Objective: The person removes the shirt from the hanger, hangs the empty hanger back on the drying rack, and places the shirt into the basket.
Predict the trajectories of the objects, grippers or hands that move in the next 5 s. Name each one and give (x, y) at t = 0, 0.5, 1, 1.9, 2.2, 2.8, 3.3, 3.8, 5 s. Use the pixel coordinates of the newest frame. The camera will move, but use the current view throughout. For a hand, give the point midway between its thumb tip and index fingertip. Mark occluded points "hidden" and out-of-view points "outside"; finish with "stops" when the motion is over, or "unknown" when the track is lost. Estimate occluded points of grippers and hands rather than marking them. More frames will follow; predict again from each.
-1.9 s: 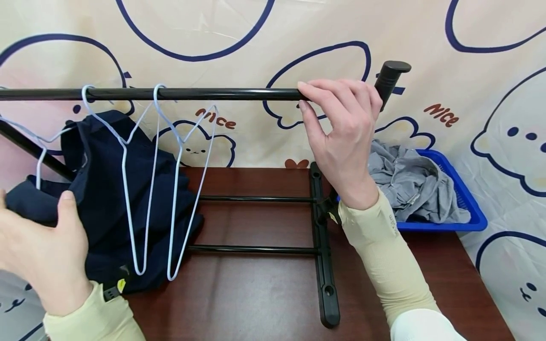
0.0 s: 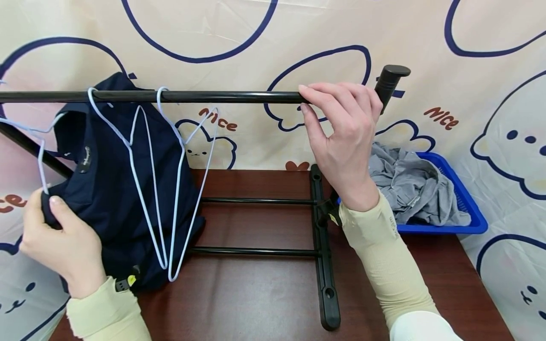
navy blue shirt: (119, 185) (120, 189) (136, 207) (167, 213) (174, 209) (190, 210) (215, 218) (227, 222) (265, 243)
light blue wire hanger: (73, 152) (72, 162) (100, 180) (161, 194) (169, 196) (183, 198) (209, 199) (223, 203) (263, 223)
left hand: (44, 191) (47, 207) (75, 214) (122, 214) (139, 215) (155, 216) (177, 213) (189, 213) (226, 232)

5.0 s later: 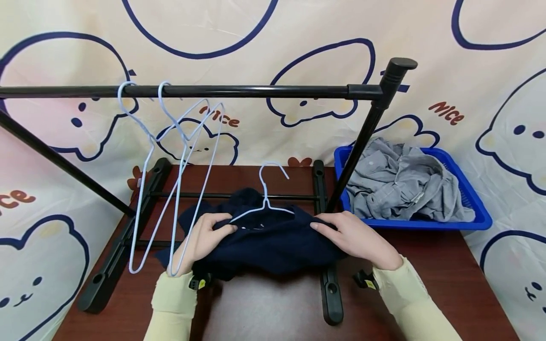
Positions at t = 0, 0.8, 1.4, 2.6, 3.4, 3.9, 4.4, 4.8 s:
navy blue shirt: (269, 241) (318, 254) (309, 257) (301, 252) (299, 254) (303, 257) (305, 257) (307, 255)
light blue wire hanger: (266, 220) (319, 223) (311, 227) (304, 217) (310, 220) (324, 225) (330, 233) (345, 227)
left hand: (229, 229) (274, 232) (272, 221) (253, 219) (262, 221) (274, 226) (282, 229) (272, 224)
right hand: (305, 224) (370, 237) (360, 244) (348, 217) (343, 214) (333, 210) (325, 216) (340, 214)

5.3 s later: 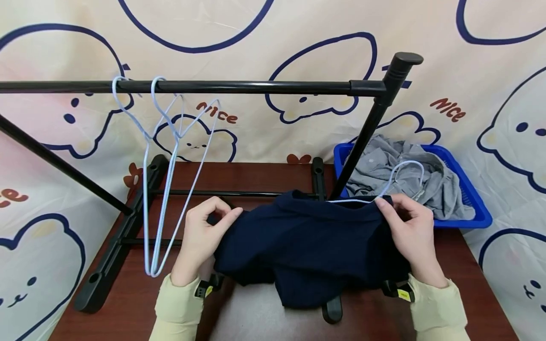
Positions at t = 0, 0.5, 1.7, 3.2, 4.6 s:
light blue wire hanger: (377, 216) (358, 226) (361, 216) (362, 213) (364, 210)
left hand: (233, 214) (279, 221) (253, 241) (255, 236) (261, 226)
right hand: (373, 204) (356, 212) (362, 204) (367, 202) (374, 195)

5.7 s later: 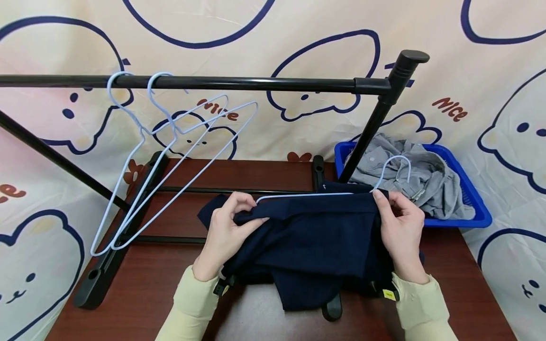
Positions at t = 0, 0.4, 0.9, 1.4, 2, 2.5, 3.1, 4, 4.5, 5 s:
navy blue shirt: (316, 244) (315, 244) (317, 245) (318, 252) (315, 255) (306, 259) (303, 261) stops
light blue wire hanger: (365, 210) (365, 210) (360, 210) (341, 215) (337, 216) (317, 222) (299, 225) (272, 225) (256, 224) (243, 222)
left hand: (256, 213) (261, 217) (275, 226) (306, 246) (292, 237) (284, 215) (294, 204) (268, 195) (250, 190) (235, 190)
right hand: (373, 196) (374, 197) (370, 195) (349, 198) (339, 200) (319, 202) (303, 211) (306, 214) (312, 215) (318, 215)

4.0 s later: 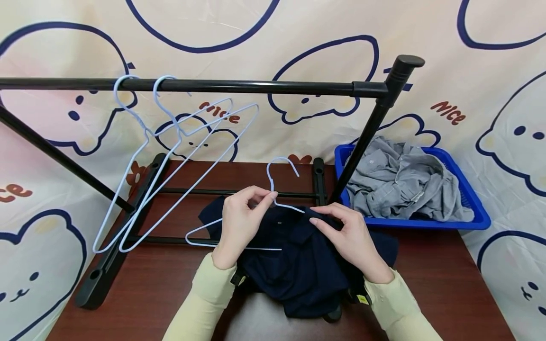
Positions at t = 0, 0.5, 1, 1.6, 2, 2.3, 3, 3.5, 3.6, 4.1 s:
light blue wire hanger: (273, 225) (256, 224) (244, 223) (215, 219) (199, 216) (189, 214) (169, 212) (157, 210) (152, 210) (142, 207)
left hand: (269, 196) (251, 191) (236, 191) (201, 186) (181, 185) (168, 185) (142, 188) (130, 190) (128, 191) (113, 189)
right hand: (306, 215) (312, 216) (318, 216) (320, 216) (318, 215) (319, 210) (322, 182) (316, 150) (315, 141) (307, 96)

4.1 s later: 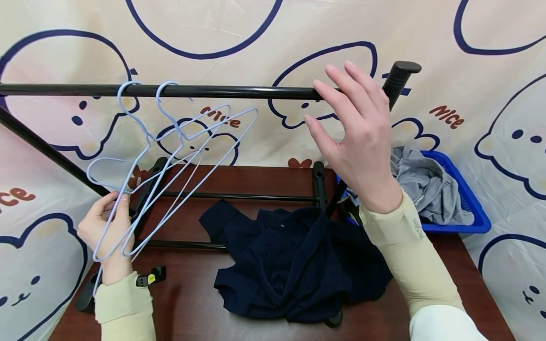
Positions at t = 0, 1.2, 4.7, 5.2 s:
light blue wire hanger: (143, 210) (112, 197) (104, 163) (104, 163)
left hand: (115, 192) (70, 179) (102, 152) (143, 174)
right hand: (306, 100) (304, 89) unknown

